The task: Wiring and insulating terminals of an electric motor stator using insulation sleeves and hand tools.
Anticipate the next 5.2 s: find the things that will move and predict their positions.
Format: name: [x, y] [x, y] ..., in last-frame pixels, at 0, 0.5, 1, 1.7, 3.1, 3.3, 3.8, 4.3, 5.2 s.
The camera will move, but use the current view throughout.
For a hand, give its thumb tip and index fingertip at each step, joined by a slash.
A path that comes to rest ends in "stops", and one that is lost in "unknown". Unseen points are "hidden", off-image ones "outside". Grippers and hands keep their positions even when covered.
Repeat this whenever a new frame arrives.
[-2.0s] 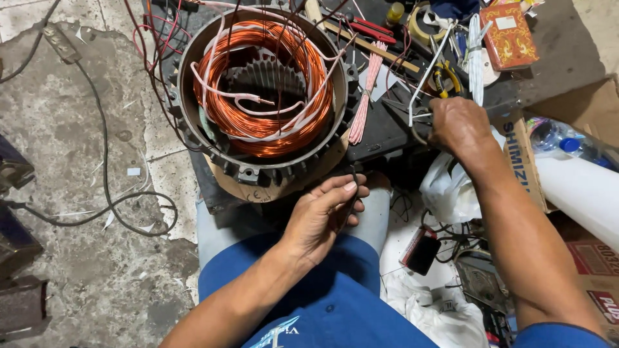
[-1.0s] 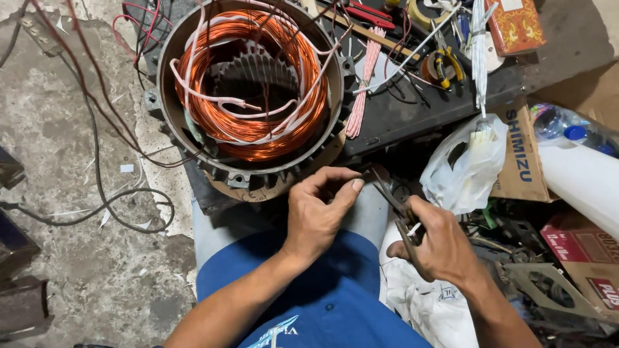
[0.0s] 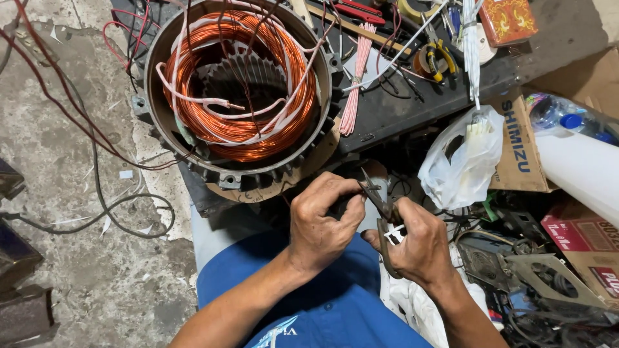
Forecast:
metal scissors: [384, 218] [384, 217] [384, 216] [384, 216] [375, 220] [395, 193] [397, 111] [380, 106] [381, 106]
short white insulation sleeve: [395, 233] [392, 231] [393, 230] [396, 228] hidden hidden [407, 121] [405, 104] [402, 179]
left hand: [359, 191]/[365, 186] [360, 190]/[365, 185] [363, 191]/[370, 188] [367, 197]/[375, 197] [377, 200]/[365, 191] [369, 193]/[356, 190] [352, 184]/[365, 164] [346, 182]/[356, 157] [357, 192]/[361, 192]
right hand: [361, 232]/[391, 224] [364, 221]/[393, 228] [367, 220]/[392, 222] [373, 211]/[398, 221] [356, 213]/[369, 224] [370, 209]/[368, 232] [391, 124]/[405, 121] [399, 104]/[395, 113] [364, 191]/[362, 187]

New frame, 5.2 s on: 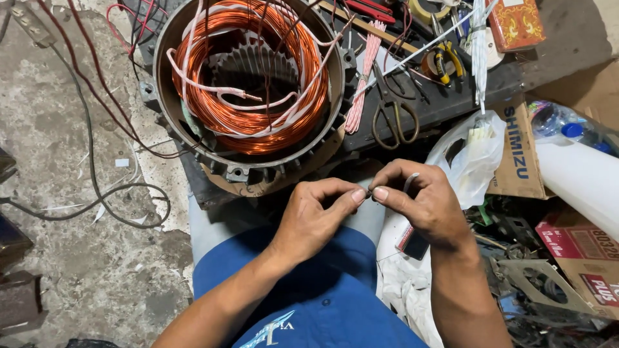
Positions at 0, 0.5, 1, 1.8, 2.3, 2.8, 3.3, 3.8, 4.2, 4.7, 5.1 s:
short black lead wire: [366, 194] [361, 194] [355, 194] [347, 190] [350, 194] [359, 208] [352, 202] [358, 189] [342, 175] [337, 179] [344, 185]
short white insulation sleeve: [410, 181] [400, 211] [393, 202] [381, 187] [395, 189] [384, 212] [380, 199] [393, 177] [387, 168] [368, 174] [366, 181]
left hand: [364, 192]/[368, 192] [358, 192]/[364, 189] [354, 193]/[359, 190] [347, 189]/[351, 184] [352, 194]/[356, 191] [360, 212]/[362, 208] [348, 203]/[343, 203] [347, 191]/[353, 192] [340, 179]/[338, 165] [335, 185]/[335, 174] [341, 190]/[342, 179]
right hand: [372, 191]/[369, 186] [370, 197]/[368, 183] [398, 177]/[399, 166] [385, 188]/[382, 179] [386, 190]/[389, 176] [387, 200]/[378, 196] [368, 201]/[368, 201] [373, 185]/[366, 176] [391, 170]/[383, 161] [369, 181]/[372, 166] [369, 186]/[369, 171]

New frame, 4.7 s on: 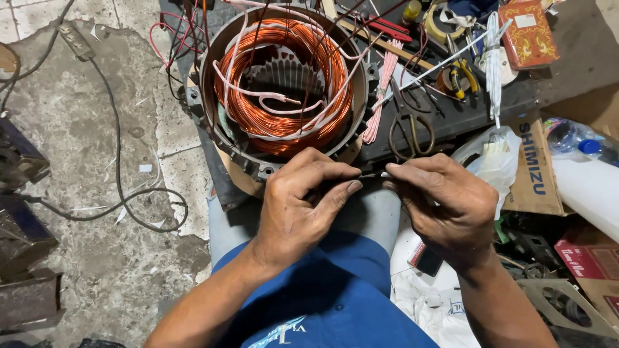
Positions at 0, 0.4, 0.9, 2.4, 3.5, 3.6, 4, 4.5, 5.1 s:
short black lead wire: [360, 176] [365, 182] [372, 190] [372, 191] [371, 192] [371, 192] [370, 193] [366, 194] [357, 197]
short white insulation sleeve: [387, 174] [385, 181] [405, 203] [390, 193] [387, 192] [386, 193] stops
left hand: [358, 181]/[358, 172] [363, 186]/[363, 177] [370, 198]/[372, 182] [367, 190]/[374, 184] [368, 190]/[374, 184] [368, 191]/[374, 185] [368, 190]/[374, 186] [367, 193]/[370, 189] [369, 194]/[374, 178]
right hand: [387, 182]/[391, 167] [387, 186]/[389, 171] [381, 198]/[384, 183] [392, 190]/[386, 185] [391, 189]/[385, 185] [391, 190]/[384, 187] [389, 192]/[386, 189] [385, 194]/[378, 191] [388, 194]/[381, 194]

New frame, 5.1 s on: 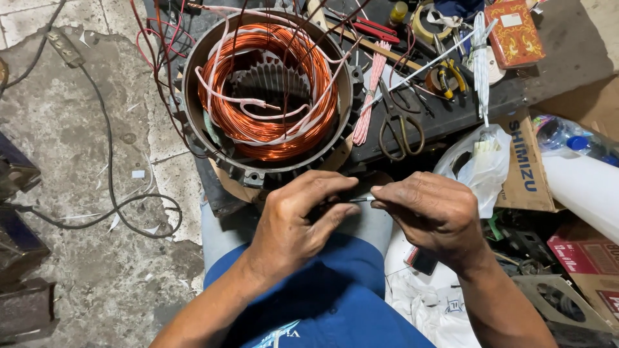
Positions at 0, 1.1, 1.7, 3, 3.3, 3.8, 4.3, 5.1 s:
short black lead wire: [343, 200] [348, 201] [346, 201] [365, 206] [364, 203] [361, 197] [361, 199] [352, 197]
short white insulation sleeve: [369, 197] [357, 200] [356, 202] [353, 187] [352, 183] [328, 166] [330, 166] [289, 160]
left hand: [356, 197]/[360, 181] [351, 200]/[355, 200] [344, 197]/[348, 198] [355, 184]/[352, 175] [363, 191]/[364, 188] [330, 164]/[339, 162] [344, 169]/[345, 151] [298, 151]/[309, 157]
right hand: [374, 197]/[368, 197] [363, 199]/[357, 200] [366, 200]/[358, 201] [364, 208]/[367, 231] [361, 206]/[363, 234] [358, 202]/[364, 194] [356, 200]/[357, 190] [351, 201]/[358, 198]

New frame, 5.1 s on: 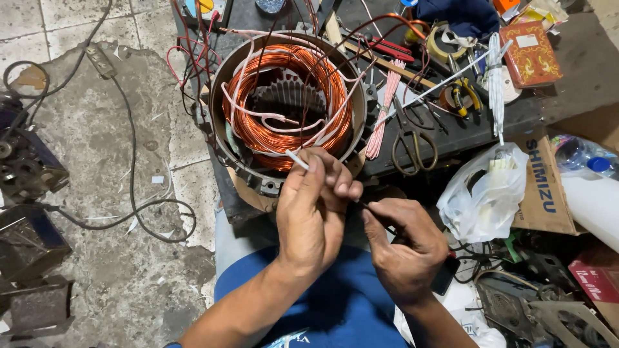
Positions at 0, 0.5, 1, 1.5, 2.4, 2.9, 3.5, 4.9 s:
short black lead wire: [366, 206] [348, 218] [350, 221] [348, 221] [347, 221] [346, 221] hidden [396, 216]
short white insulation sleeve: [308, 167] [281, 183] [292, 185] [287, 188] [290, 191] [292, 190] [292, 192] [386, 220]
left hand: [316, 160]/[326, 166] [302, 150]/[312, 184] [327, 159]/[315, 191] [324, 165]/[310, 195] [332, 170]/[316, 196] [323, 169]/[309, 198] [330, 174]/[312, 200] [385, 224]/[363, 241]
right hand: [365, 210]/[371, 207] [350, 224]/[355, 216] [350, 226]/[355, 219] [347, 223]/[350, 216] [345, 223]/[345, 222] [348, 223]/[348, 218] [343, 225]/[344, 223] [410, 205]/[403, 212]

